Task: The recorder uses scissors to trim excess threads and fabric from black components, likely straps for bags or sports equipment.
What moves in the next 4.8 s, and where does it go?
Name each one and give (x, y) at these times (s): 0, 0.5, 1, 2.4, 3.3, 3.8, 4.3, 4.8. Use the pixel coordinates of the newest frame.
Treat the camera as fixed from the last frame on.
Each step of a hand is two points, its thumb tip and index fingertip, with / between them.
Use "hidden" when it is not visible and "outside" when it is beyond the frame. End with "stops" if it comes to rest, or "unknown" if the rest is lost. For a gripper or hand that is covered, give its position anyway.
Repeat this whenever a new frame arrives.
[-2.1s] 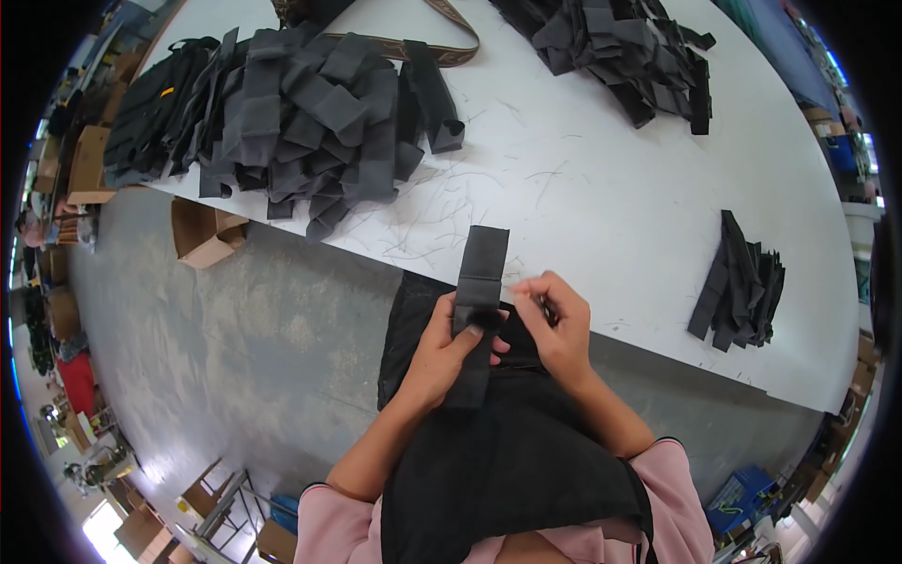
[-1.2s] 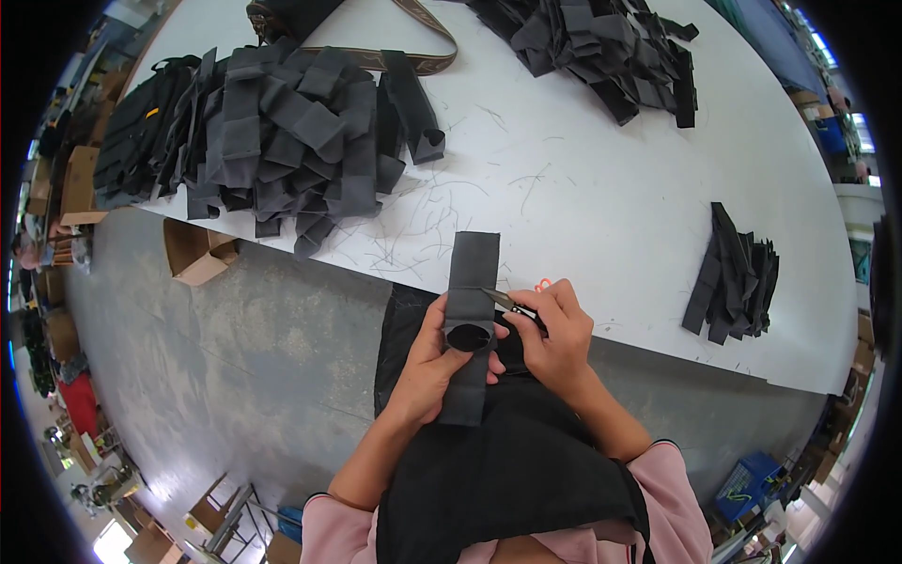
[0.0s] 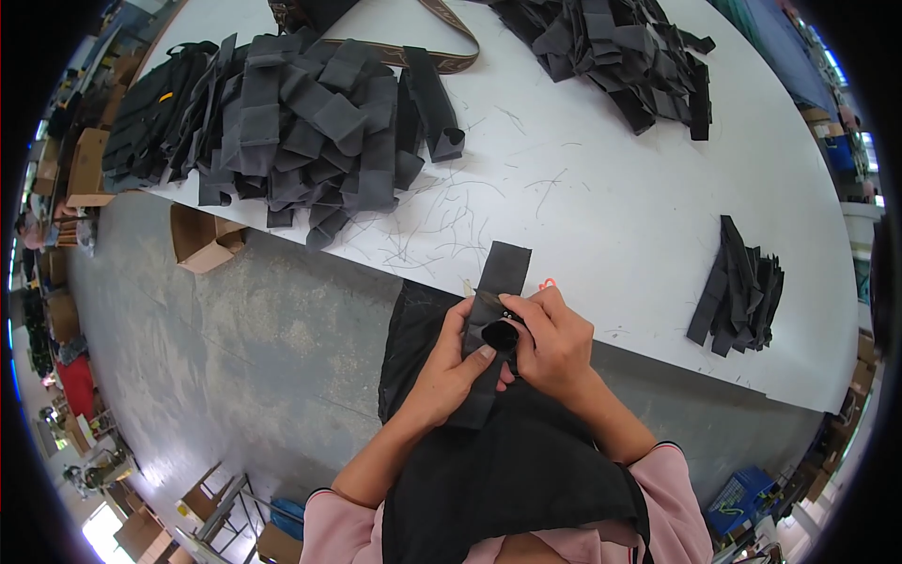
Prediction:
black fabric strap with loop: (489, 324) (463, 304) (466, 305) (464, 308) (479, 332) (460, 302) (463, 296) (434, 257)
thread snips with orange cord: (513, 316) (538, 315) (506, 332) (511, 331) (492, 341) (511, 331) (506, 321) (503, 360)
left hand: (498, 347)/(488, 300) (473, 311)/(482, 296) (472, 314)/(475, 287) (470, 321)/(476, 299) (485, 352)/(491, 329) (456, 305)/(473, 290) (449, 295)/(470, 283) (426, 254)/(440, 252)
right hand: (520, 319)/(511, 297) (537, 325)/(538, 305) (516, 343)/(517, 320) (516, 344)/(516, 324) (508, 348)/(497, 332) (512, 343)/(512, 318) (508, 329)/(507, 308) (511, 370)/(507, 349)

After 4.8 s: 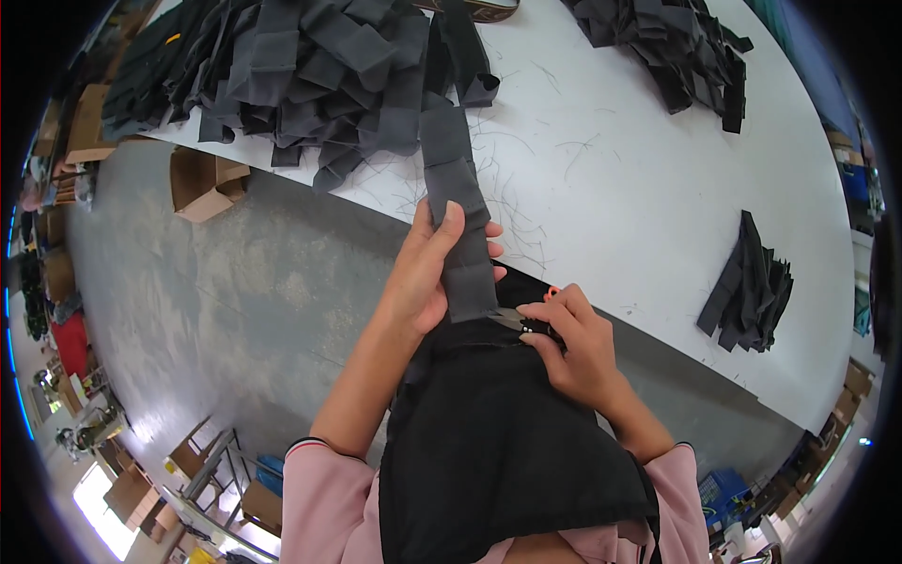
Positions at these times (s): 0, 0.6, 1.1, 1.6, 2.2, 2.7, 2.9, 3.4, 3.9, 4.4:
black fabric strap with loop: (459, 204) (466, 205) (470, 211) (461, 206) (450, 203) (447, 203) (455, 200) (452, 213) (466, 221) (463, 226)
thread snips with orange cord: (523, 324) (511, 322) (511, 324) (492, 328) (524, 322) (486, 359) (479, 359) (519, 301) (511, 305) (496, 312)
left hand: (453, 199)/(465, 200) (457, 194)/(472, 200) (464, 197)/(476, 206) (450, 192)/(470, 195) (440, 194)/(461, 197) (437, 188)/(455, 189) (439, 184)/(458, 189) (440, 191)/(457, 201) (458, 202)/(471, 209) (455, 206)/(469, 214)
right hand: (529, 336)/(529, 312) (524, 336)/(517, 312) (527, 335)/(518, 314) (504, 340)/(501, 316) (514, 328)/(515, 305) (495, 342)/(481, 333) (491, 355)/(476, 334) (520, 313)/(524, 287) (523, 319)/(521, 299) (504, 325)/(506, 299)

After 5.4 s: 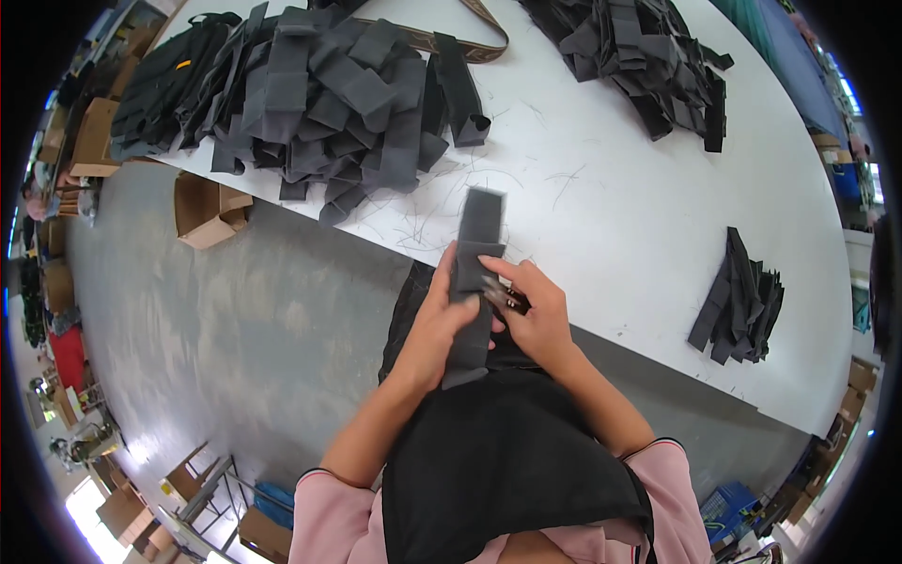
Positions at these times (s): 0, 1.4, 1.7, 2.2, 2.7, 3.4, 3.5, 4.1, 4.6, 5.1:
black fabric strap with loop: (475, 279) (464, 324) (472, 332) (474, 331) (482, 335) (478, 335) (472, 337) (485, 290) (491, 296) (491, 287)
thread snips with orange cord: (505, 296) (541, 322) (534, 322) (544, 324) (529, 320) (511, 305) (517, 282) (532, 319) (531, 283) (539, 304)
left hand: (471, 288)/(454, 249) (482, 323)/(481, 295) (489, 334)/(492, 306) (490, 342)/(493, 302) (500, 354)/(499, 313) (502, 343)/(494, 311) (486, 319)/(483, 306) (436, 265)/(438, 251) (494, 310)/(495, 288) (492, 291)/(487, 281)
right hand: (508, 300)/(496, 271) (532, 332)/(541, 308) (529, 333)/(535, 311) (532, 334)/(538, 313) (526, 332)/(526, 310) (511, 311)/(512, 296) (513, 298)/(519, 283) (503, 323)/(507, 311) (504, 296)/(502, 298) (536, 313)/(548, 291)

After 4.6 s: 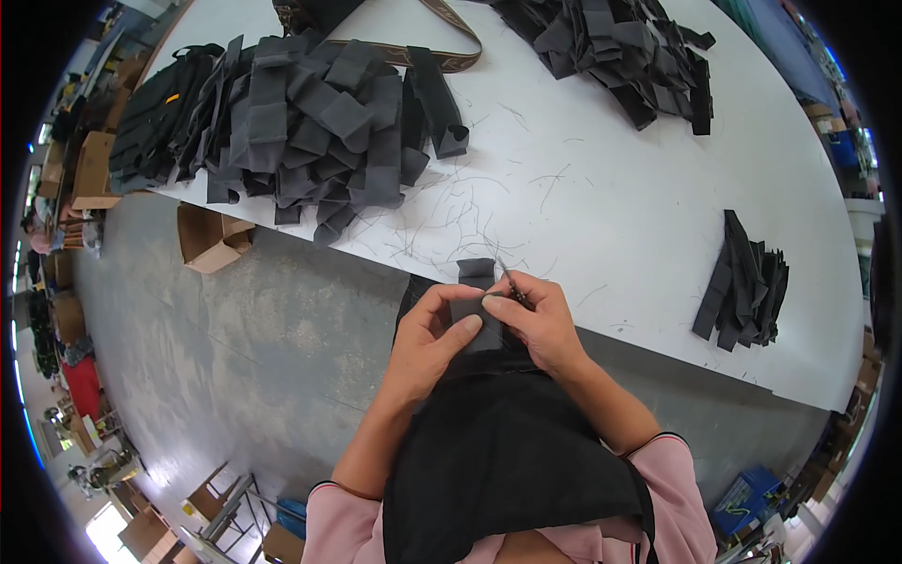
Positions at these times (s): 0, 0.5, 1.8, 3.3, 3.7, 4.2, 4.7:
black fabric strap with loop: (476, 306) (476, 296) (483, 309) (492, 313) (491, 329) (489, 312) (489, 293)
thread snips with orange cord: (514, 289) (524, 310) (518, 316) (530, 300) (570, 290) (510, 279) (555, 270)
left hand: (480, 319)/(480, 298) (477, 301)/(472, 291) (491, 327)/(487, 313) (489, 312)/(484, 333) (480, 303)/(482, 338) (458, 288)/(486, 301) (478, 281)/(489, 280)
right hand: (488, 305)/(488, 307) (523, 318)/(531, 296) (517, 323)/(517, 298) (501, 313)/(504, 300) (536, 295)/(534, 293) (488, 288)/(496, 287) (524, 276)/(512, 274)

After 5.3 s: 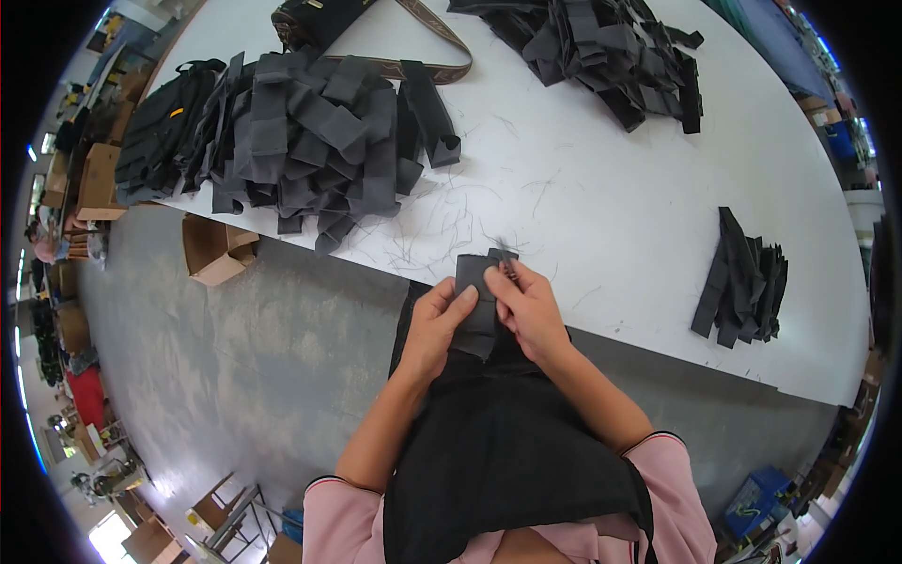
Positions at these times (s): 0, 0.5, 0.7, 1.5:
black fabric strap with loop: (476, 299) (469, 305) (468, 307) (472, 319)
thread snips with orange cord: (509, 266) (525, 318) (519, 330) (498, 344)
right hand: (493, 271)/(487, 279) (514, 330)/(522, 306) (516, 341)/(522, 317) (509, 354)/(509, 336)

